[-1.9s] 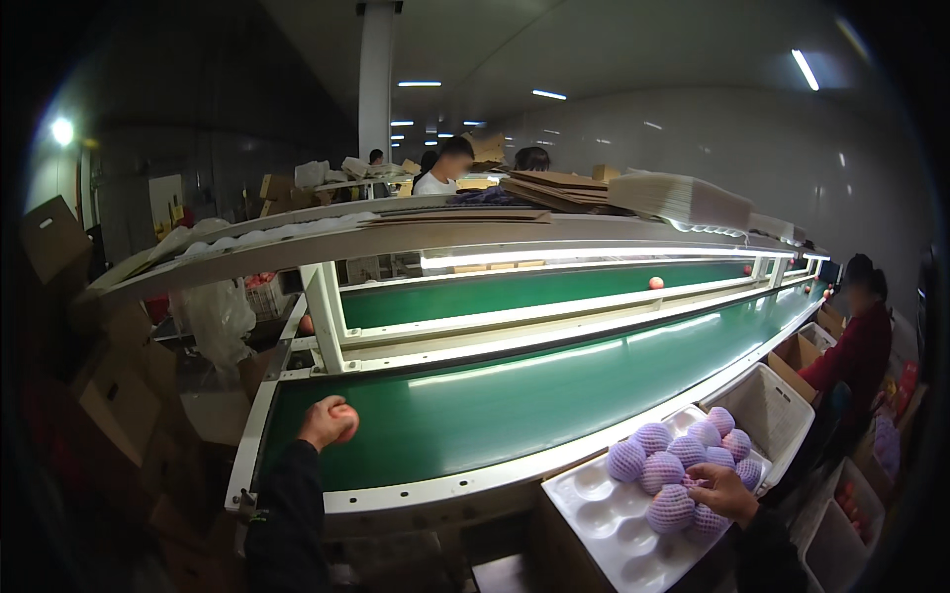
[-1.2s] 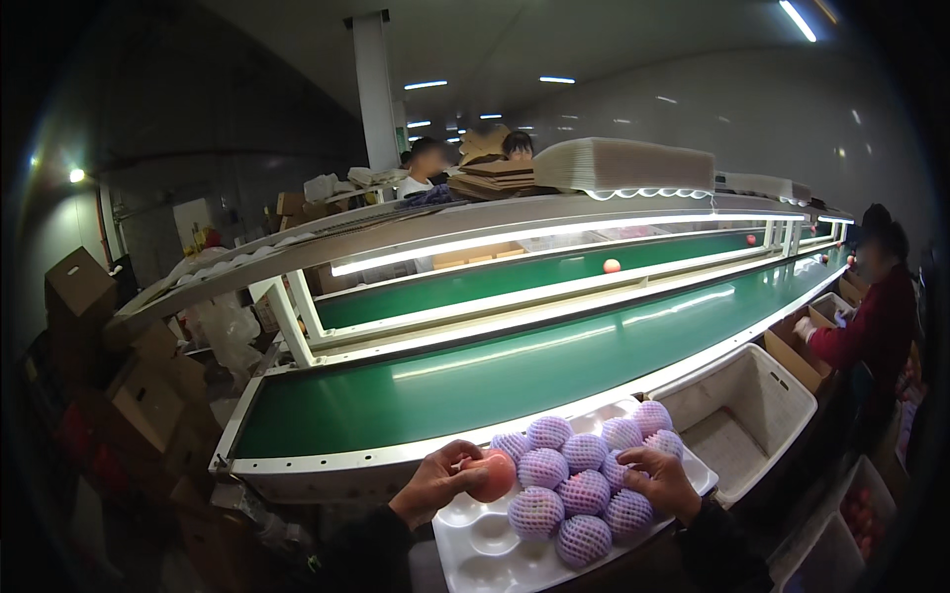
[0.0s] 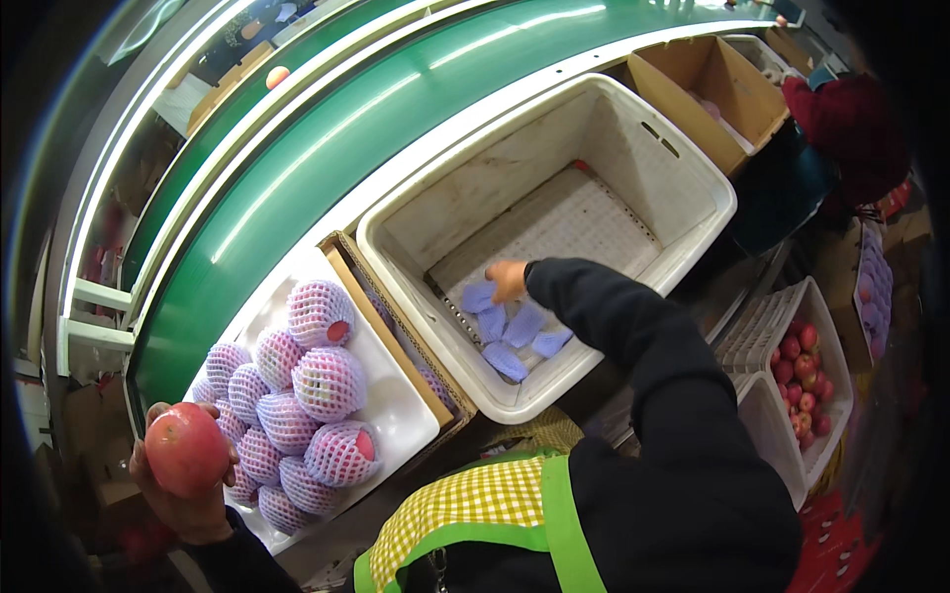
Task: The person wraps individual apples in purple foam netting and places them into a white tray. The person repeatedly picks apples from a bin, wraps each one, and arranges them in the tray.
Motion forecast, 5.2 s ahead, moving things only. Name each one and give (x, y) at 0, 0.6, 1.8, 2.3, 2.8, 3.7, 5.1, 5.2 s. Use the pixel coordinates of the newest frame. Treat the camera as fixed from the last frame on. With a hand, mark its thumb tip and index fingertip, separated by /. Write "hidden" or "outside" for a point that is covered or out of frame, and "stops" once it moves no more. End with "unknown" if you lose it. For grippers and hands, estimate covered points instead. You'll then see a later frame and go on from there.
red apple: (187, 449) (251, 436) (262, 452) (245, 431) (214, 426) (178, 372) (361, 365) (359, 354)
purple foam net: (478, 296) (429, 221) (203, 382) (201, 378) (152, 377) (137, 350) (277, 363) (281, 353)
left hand: (131, 443)/(169, 406) (203, 401)/(246, 389) (234, 438)/(238, 379) (192, 402)/(230, 381) (173, 398)/(184, 385) (143, 356)/(156, 340) (260, 394)/(285, 312) (260, 377)/(273, 315)
right hand: (489, 301)/(486, 283) (444, 229)/(430, 218) (228, 412)/(210, 390) (200, 366)/(186, 360) (182, 431)/(159, 379) (113, 356)/(131, 319) (441, 344)/(283, 313) (448, 328)/(290, 313)

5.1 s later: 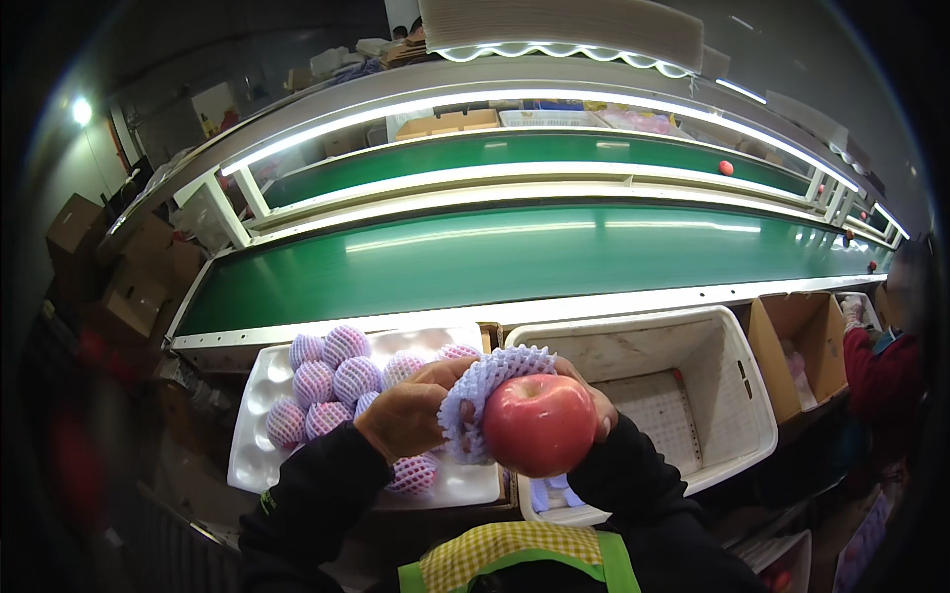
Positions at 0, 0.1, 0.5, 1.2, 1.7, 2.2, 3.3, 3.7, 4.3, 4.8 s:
red apple: (537, 424) (541, 418) (530, 358) (459, 384) (404, 422) (268, 360) (283, 359) (287, 361) (281, 355) (281, 355)
purple foam net: (484, 388) (490, 385) (525, 336) (458, 381) (404, 421) (268, 358) (282, 358) (287, 360) (281, 354) (281, 354)
left hand: (459, 397)/(500, 364) (465, 388)/(492, 360) (489, 369)/(482, 360) (473, 388)/(448, 343) (388, 433)/(398, 384) (261, 347)/(272, 353) (279, 348)/(283, 349) (282, 346)/(282, 336) (267, 332)/(263, 324) (286, 380)/(281, 355)
right hand: (605, 435)/(494, 362) (609, 431)/(497, 366) (526, 395)/(531, 308) (502, 414)/(497, 331) (466, 439)/(436, 363) (520, 393)/(510, 365) (529, 397)/(525, 378) (526, 402)/(524, 384) (576, 414)/(591, 391) (544, 488)/(549, 463)

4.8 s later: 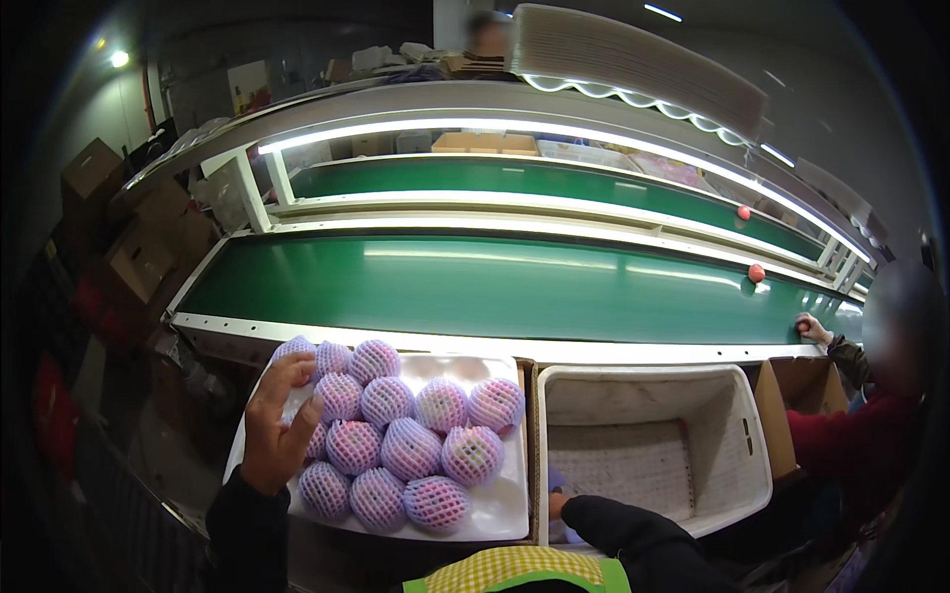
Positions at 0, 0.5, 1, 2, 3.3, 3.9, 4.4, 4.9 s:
red apple with yellow patch: (756, 273) (756, 273) (756, 273) (756, 273) hidden (654, 407) (609, 522) (592, 528)
purple foam net: hidden (557, 492) (589, 489) (580, 523) hidden hidden (604, 486) (618, 532)
left hand: (319, 400)/(314, 369) (464, 569)/(477, 539) (574, 497)/(575, 469) (567, 535)/(563, 522) (522, 544)/(515, 541) (556, 539)/(552, 523) (577, 498)/(590, 491) (588, 528)/(601, 503)
right hand: (535, 520)/(541, 496) (542, 492)/(551, 488) (609, 498)/(589, 487) (617, 397)/(613, 396) (525, 276)/(531, 264) (626, 437)/(608, 407) (589, 541)/(591, 480) (626, 528)/(630, 513)

